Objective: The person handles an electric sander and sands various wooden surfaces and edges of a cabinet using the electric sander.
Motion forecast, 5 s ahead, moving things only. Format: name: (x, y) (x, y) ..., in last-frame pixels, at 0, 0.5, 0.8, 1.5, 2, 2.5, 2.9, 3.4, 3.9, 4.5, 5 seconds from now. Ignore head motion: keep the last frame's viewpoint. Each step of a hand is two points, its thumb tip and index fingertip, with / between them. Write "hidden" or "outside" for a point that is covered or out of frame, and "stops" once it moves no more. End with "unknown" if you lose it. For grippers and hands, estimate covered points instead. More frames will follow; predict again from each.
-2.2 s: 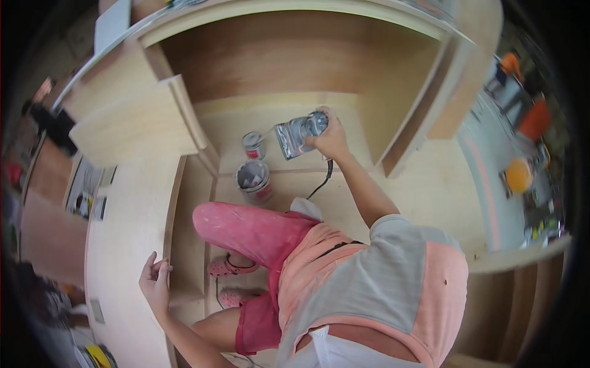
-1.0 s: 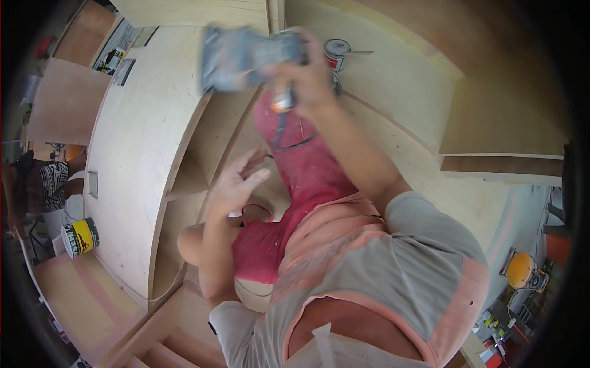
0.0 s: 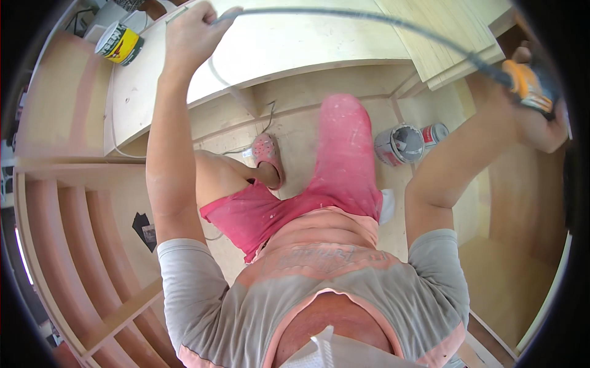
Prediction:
grey and orange corded electric sander: (533, 85) (358, 57) (340, 66) (296, 104) (307, 94) (297, 82) (251, 93) (327, 71) (296, 82) stops
left hand: (239, 21)/(209, 32) (245, 169)/(241, 149) (267, 172)/(262, 154) (314, 142)/(310, 141) (303, 132)/(301, 125) (282, 115)/(281, 108) (240, 121)/(235, 119) (305, 107)/(300, 93) (274, 121)/(267, 109) (260, 134)/(245, 112) (294, 90)/(293, 93)

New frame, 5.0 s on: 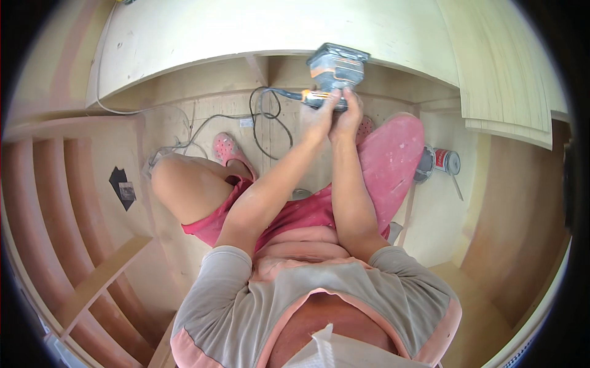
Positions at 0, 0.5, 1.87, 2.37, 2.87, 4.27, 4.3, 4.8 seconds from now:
grey and orange corded electric sander: (336, 74) (307, 69) (301, 72) (330, 73) (378, 78) (386, 84) (388, 84) (394, 84)
left hand: (334, 91)/(330, 90) (301, 86)/(299, 85) (295, 88)/(297, 89) (305, 84)/(311, 84) (269, 78)/(293, 77) (219, 244)/(208, 230) (219, 243)/(208, 229) (200, 210)/(191, 208)
right hand: (348, 90)/(341, 86) (311, 84)/(324, 74) (310, 81)/(323, 75) (313, 93)/(350, 88) (374, 90)/(394, 98) (377, 91)/(397, 105) (380, 92)/(400, 106) (389, 91)/(413, 109)

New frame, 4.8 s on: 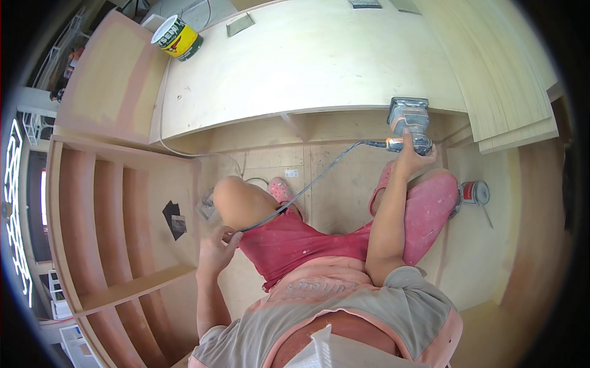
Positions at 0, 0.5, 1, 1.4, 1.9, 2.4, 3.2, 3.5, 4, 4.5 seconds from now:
grey and orange corded electric sander: (408, 122) (358, 122) (403, 122) (378, 123) (387, 121) (331, 125) (339, 124) (324, 124) (313, 126) (327, 124)
left hand: (242, 237)/(235, 236) (274, 186)/(269, 183) (286, 193)/(282, 185) (291, 186)/(288, 174) (289, 194)/(285, 183) (279, 202)/(274, 188) (297, 200)/(291, 180) (311, 143)/(320, 151) (301, 140)/(313, 142) (324, 141)/(325, 143)
right hand: (404, 130)/(430, 143) (350, 133)/(374, 139) (402, 131)/(418, 141) (372, 134)/(401, 139) (384, 134)/(405, 138) (320, 142)/(348, 139) (329, 142)/(355, 137) (316, 147)/(340, 135) (310, 148)/(331, 128) (333, 141)/(343, 127)

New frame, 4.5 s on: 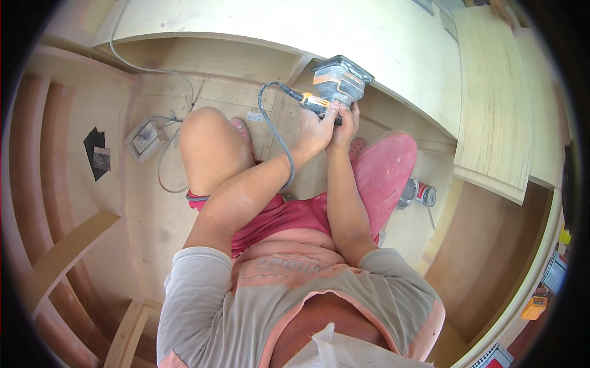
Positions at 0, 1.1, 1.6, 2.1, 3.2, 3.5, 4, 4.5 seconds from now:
grey and orange corded electric sander: (339, 86) (324, 84) (357, 87) (421, 110) (400, 95) (426, 111) (424, 110) (401, 97)
left hand: (335, 102)/(326, 103) (305, 91)/(313, 97) (280, 149)/(288, 119) (261, 111)/(267, 86) (299, 105)/(304, 81) (315, 117)/(321, 93) (309, 115)/(315, 91) (314, 115)/(319, 92)
right hand: (340, 105)/(348, 94) (308, 108)/(342, 93) (347, 110)/(375, 112) (422, 119)/(426, 132) (387, 105)/(414, 126) (414, 115)/(432, 134) (415, 115)/(428, 134) (384, 104)/(414, 121)

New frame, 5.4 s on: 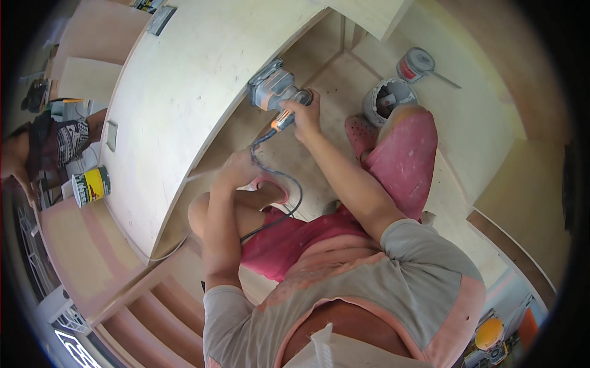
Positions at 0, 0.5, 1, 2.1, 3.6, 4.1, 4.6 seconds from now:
grey and orange corded electric sander: (277, 90) (278, 91) (266, 109) (259, 104) (292, 66) (300, 57) (296, 61)
left hand: (267, 164)/(258, 154) (262, 163)/(250, 137) (281, 180)/(266, 149) (273, 144)/(253, 144) (289, 130)/(272, 112) (276, 141)/(259, 122) (277, 143)/(260, 126)
right hand: (284, 102)/(305, 88) (281, 102)/(304, 92) (270, 122)/(293, 106) (263, 121)/(286, 104) (295, 79)/(319, 69) (303, 69)/(325, 57) (298, 74)/(319, 61)

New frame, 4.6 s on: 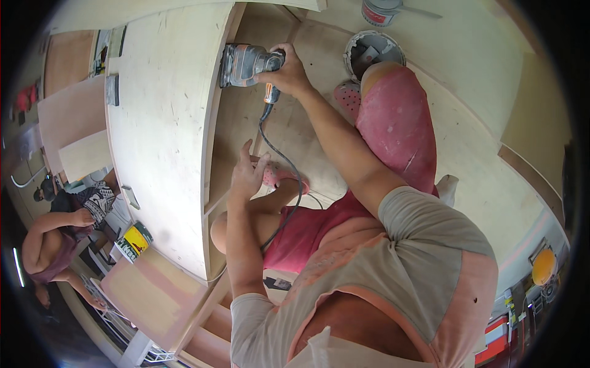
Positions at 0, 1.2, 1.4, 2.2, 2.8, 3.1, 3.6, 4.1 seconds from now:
grey and orange corded electric sander: (250, 65) (252, 52) (257, 38) (243, 79) (248, 58) (248, 49) (258, 46) (255, 49)
left hand: (270, 155)/(249, 142) (271, 162)/(253, 148) (271, 162)/(254, 149) (274, 161)/(259, 150) (268, 173)/(253, 166) (269, 179)/(256, 172) stops
right hand: (258, 78)/(275, 51) (258, 63)/(278, 38) (262, 50)/(285, 27) (250, 92)/(265, 60) (252, 69)/(273, 42) (250, 59)/(277, 34) (264, 46)/(289, 41) (262, 49)/(288, 40)

